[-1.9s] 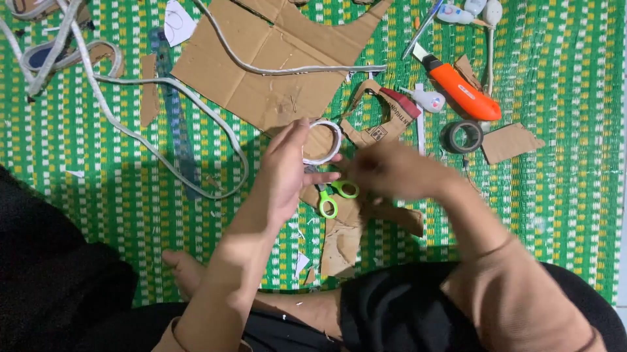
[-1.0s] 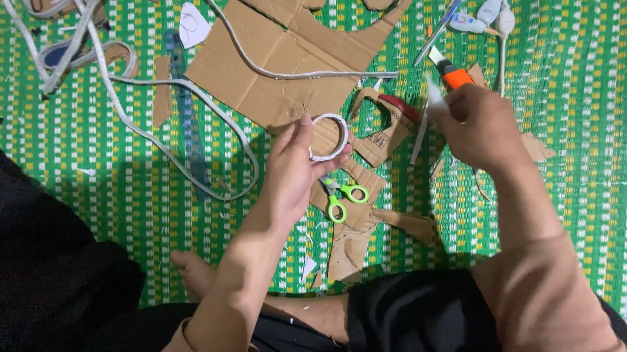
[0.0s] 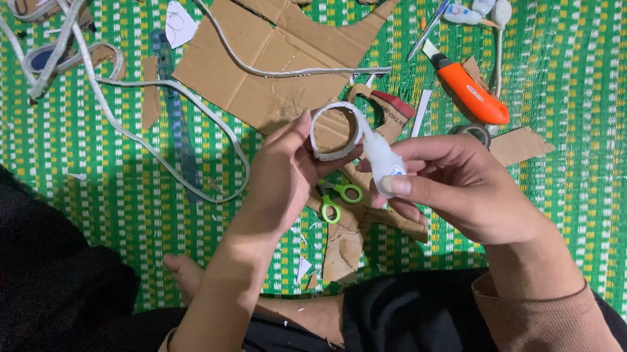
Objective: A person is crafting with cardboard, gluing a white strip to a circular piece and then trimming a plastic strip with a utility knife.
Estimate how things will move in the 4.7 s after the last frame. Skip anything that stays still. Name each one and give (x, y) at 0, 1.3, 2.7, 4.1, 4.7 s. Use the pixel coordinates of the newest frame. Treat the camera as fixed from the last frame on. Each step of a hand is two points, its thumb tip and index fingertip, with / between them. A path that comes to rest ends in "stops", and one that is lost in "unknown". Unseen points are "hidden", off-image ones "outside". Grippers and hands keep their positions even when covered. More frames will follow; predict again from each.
cardboard disc with white rim: (336, 131) (344, 130) (346, 135) (350, 137) (349, 131)
small white glue bottle: (383, 163) (384, 142) (378, 147) (375, 147) (353, 169)
left hand: (303, 115)/(341, 114) (314, 116)/(345, 106) (321, 120)/(340, 104) (332, 120)/(347, 111) (323, 115)/(340, 140)
right hand: (395, 187)/(371, 171) (374, 144)/(391, 156) (370, 139)/(386, 181) (367, 143)/(390, 185) (345, 171)/(369, 204)

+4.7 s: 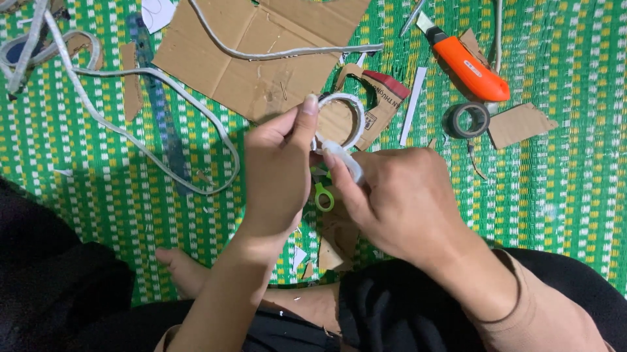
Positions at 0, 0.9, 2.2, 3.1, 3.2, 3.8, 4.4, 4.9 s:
cardboard disc with white rim: (338, 121) (334, 128) (339, 134) outside outside (224, 121) outside outside
small white glue bottle: (342, 161) (391, 131) (409, 85) (577, 14) (576, 10) (399, 72) (391, 81) (381, 78)
small white paper template: (157, 13) (157, 13) (157, 13) (157, 13) (157, 13) (157, 13) (157, 13) outside
left hand: (309, 106)/(329, 131) (315, 108)/(325, 101) (325, 113)/(326, 117) outside outside (209, 121)/(223, 115) (118, 36)/(119, 36) (167, 1)/(156, 8)
right hand: (335, 163)/(361, 196) (368, 132)/(389, 183) (423, 81)/(400, 128) (591, 29)/(521, 31) (589, 24)/(521, 31) (404, 75)/(376, 88) (394, 87)/(376, 106) (389, 85)/(372, 97)

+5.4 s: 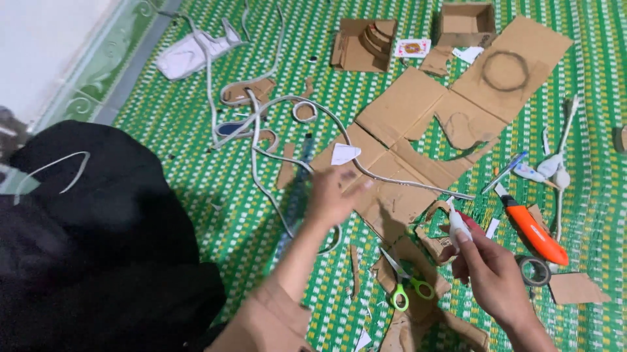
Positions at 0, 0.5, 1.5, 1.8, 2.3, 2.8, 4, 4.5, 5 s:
small white glue bottle: (458, 226) (420, 252) (419, 243) (383, 223) (391, 232) (406, 223) (393, 224) (405, 222) (439, 252)
left hand: (367, 186)/(353, 180) (418, 261)/(425, 266) (413, 250)/(409, 260) (377, 235)/(379, 233) (383, 236)/(383, 239) (397, 229)/(398, 232) (382, 228)/(385, 230) (394, 229)/(395, 233) (419, 258)/(425, 257)
right hand: (462, 237)/(447, 228) (424, 261)/(405, 272) (480, 234)/(482, 255) (509, 227)/(488, 229) unknown

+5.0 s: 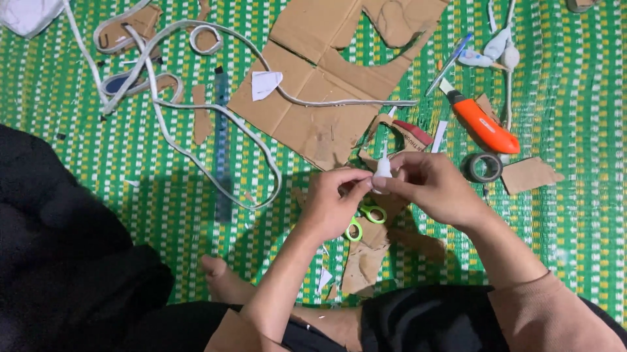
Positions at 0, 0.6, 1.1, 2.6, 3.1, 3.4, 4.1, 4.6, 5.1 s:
small white glue bottle: (382, 174) (462, 124) (427, 153) hidden (439, 178) stops
white plastic LED strip with dark tip: (249, 207) (249, 207) (249, 207) (207, 209) (242, 287) outside outside outside (266, 347)
long wavy white plastic LED strip: (252, 47) (252, 47) (252, 47) (252, 47) (252, 47) (252, 47) (252, 47) (252, 47) (268, 39)
left hand: (368, 183)/(375, 180) (359, 210)/(351, 171) (357, 209)/(350, 161) (280, 190)/(244, 170) (316, 228)/(310, 234) (287, 276)/(289, 290) (234, 271)/(261, 272) (199, 160)/(200, 154) (170, 119)/(174, 126)
right hand: (383, 185)/(384, 182) (431, 150)/(461, 139) (429, 144)/(446, 154) (379, 196)/(385, 181) (343, 247)/(346, 228) (344, 246)/(347, 225) (329, 265)/(316, 255) (327, 277)/(331, 292) (327, 257)/(344, 266)

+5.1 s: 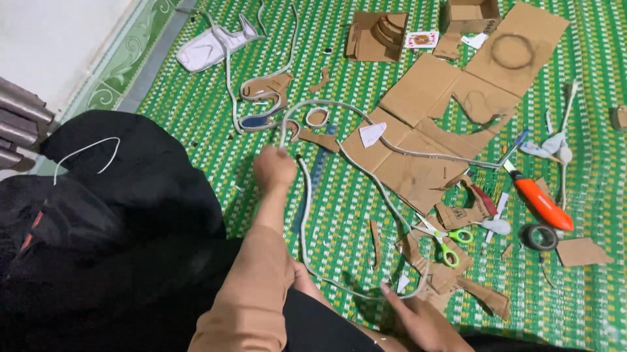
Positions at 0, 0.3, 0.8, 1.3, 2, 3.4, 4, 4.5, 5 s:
white plastic LED strip with dark tip: (377, 297) (316, 315) stops
long wavy white plastic LED strip: (364, 115) (383, 76) (502, 129) (411, 211) (401, 237) (400, 236) (380, 186) (383, 196) (385, 193)
translucent white plastic LED strip: (227, 57) (227, 57) (227, 57) (227, 57) (227, 57) (227, 57) (208, 43) (198, 62) (357, 342)
left hand: (282, 153)/(281, 159) (314, 123)/(317, 126) (467, 311)/(452, 293) (423, 202)/(413, 230) (388, 223)/(371, 186) (364, 137)/(376, 156) (228, 121)/(220, 127) (235, 127)/(241, 137) outside
right hand: (387, 287)/(397, 307) (397, 279)/(395, 326) (483, 226)/(467, 240) (401, 279)/(407, 273) (427, 292)/(418, 290) (435, 279)/(428, 284) (290, 263)/(289, 273) (303, 265)/(300, 273) (360, 222)/(344, 224)

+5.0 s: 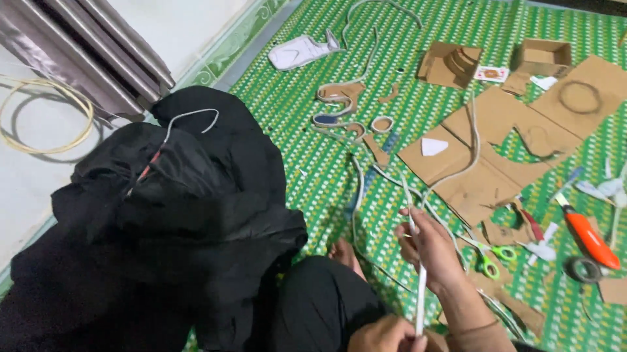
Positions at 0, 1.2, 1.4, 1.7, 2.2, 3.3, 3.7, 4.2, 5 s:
translucent white plastic LED strip: (421, 288) hidden outside outside outside (505, 314) (593, 292) (430, 314) (423, 305)
left hand: (420, 340)/(408, 340) outside outside outside outside (468, 230)/(500, 261) (519, 224)/(527, 271) (437, 205)/(447, 216) (473, 232)/(465, 251)

